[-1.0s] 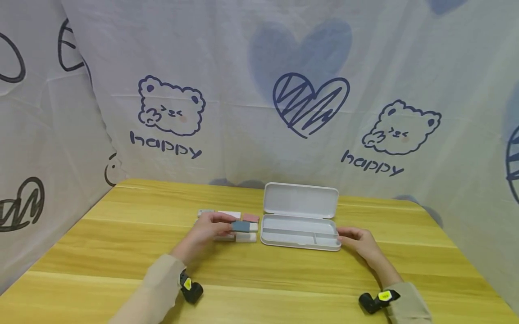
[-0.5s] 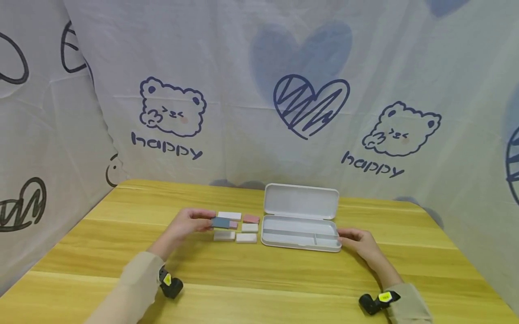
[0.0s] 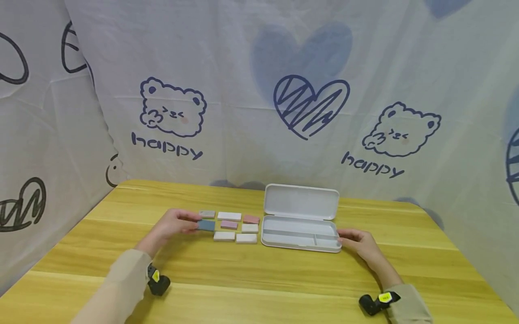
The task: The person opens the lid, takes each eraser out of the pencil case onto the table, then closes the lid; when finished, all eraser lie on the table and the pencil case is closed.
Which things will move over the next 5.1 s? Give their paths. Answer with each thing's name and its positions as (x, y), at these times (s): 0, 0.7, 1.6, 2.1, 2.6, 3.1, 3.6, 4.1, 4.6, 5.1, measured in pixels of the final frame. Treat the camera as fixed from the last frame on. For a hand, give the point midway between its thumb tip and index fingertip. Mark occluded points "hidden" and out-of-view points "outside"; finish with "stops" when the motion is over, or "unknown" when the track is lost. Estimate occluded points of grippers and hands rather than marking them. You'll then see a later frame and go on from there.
left hand: (202, 219) (199, 226) (197, 225) (204, 217) (224, 214) (243, 211) (258, 210) (274, 201) (286, 189) (293, 185)

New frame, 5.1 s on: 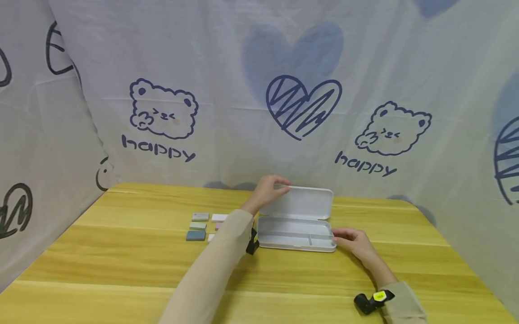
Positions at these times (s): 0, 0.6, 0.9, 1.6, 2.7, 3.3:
white pencil case with hinged lid: (297, 219) (296, 219) (296, 220) (297, 230) stops
left hand: (288, 186) (290, 186) (288, 188) (287, 210) (288, 235) (287, 235)

